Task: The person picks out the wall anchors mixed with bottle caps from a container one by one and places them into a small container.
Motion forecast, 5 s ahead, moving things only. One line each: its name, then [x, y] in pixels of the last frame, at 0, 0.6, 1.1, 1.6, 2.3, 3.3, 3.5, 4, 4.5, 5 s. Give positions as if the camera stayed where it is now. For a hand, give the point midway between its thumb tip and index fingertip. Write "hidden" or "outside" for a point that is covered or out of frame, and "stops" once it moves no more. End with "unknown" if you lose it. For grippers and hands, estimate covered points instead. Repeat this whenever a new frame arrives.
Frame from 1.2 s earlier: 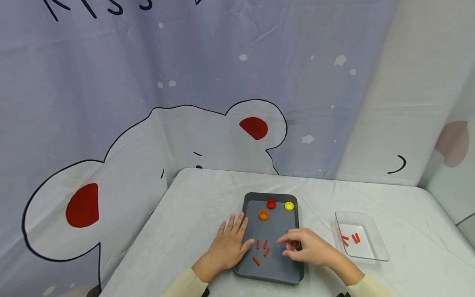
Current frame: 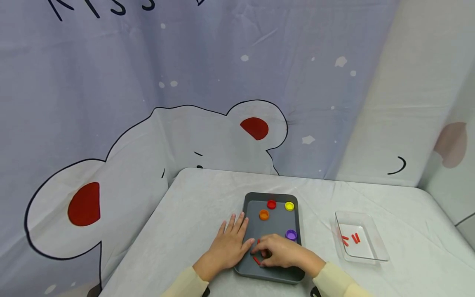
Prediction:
red wall anchor: [257, 261] [257, 260] [257, 261] [267, 252] [300, 236] [346, 227] [352, 224] [356, 221] [346, 231] [346, 231]
right hand: [253, 258] [253, 260] [254, 260] [263, 252] [297, 236] [343, 228] [348, 226] [352, 220] [349, 218] [327, 228]

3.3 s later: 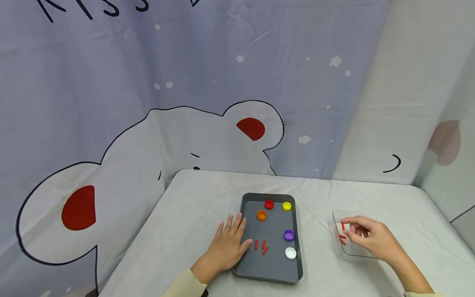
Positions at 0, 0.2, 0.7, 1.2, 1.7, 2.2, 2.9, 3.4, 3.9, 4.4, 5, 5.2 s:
red wall anchor: [343, 226] [348, 224] [352, 220] [343, 231] stops
right hand: [339, 227] [345, 225] [349, 219] [346, 217] [324, 228] [300, 234] [272, 243] [263, 248] stops

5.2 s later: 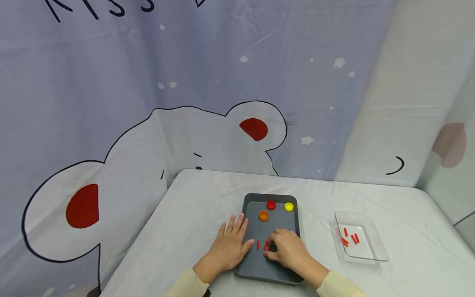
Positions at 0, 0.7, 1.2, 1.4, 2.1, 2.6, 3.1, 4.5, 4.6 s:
red wall anchor: [267, 248] [268, 248] [267, 248] [267, 247] [268, 246] [272, 241] [291, 231] [361, 228] [363, 229]
right hand: [265, 249] [266, 250] [264, 249] [263, 248] [265, 246] [270, 241] [289, 232] [358, 229] [361, 229]

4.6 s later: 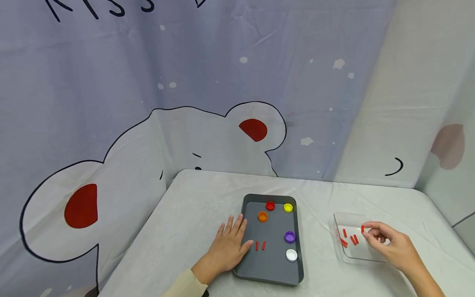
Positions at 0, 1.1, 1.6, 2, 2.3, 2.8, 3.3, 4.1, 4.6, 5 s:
right hand: [360, 230] [342, 227] [301, 230] [284, 233] [272, 239] [263, 242] stops

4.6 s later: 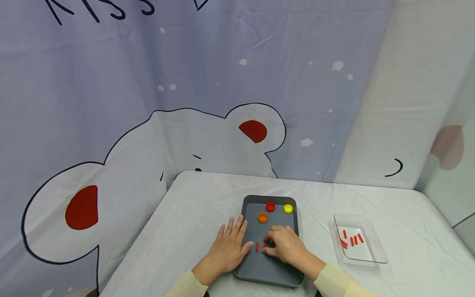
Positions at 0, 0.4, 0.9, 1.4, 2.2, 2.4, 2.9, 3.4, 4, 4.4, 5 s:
red wall anchor: [264, 244] [264, 244] [265, 243] [275, 239] [315, 231] [326, 231] [352, 231] [362, 232] [362, 241] [362, 248] [362, 248]
right hand: [261, 245] [262, 244] [264, 242] [273, 239] [313, 231] [324, 231] [350, 231] [360, 231] [342, 230] [305, 230] [279, 234]

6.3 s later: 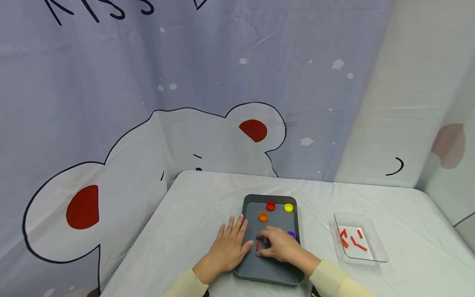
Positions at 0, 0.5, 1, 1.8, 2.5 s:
red wall anchor: [258, 246] [258, 245] [258, 244] [295, 234] [356, 226]
right hand: [254, 245] [253, 244] [254, 245] [291, 235] [350, 227]

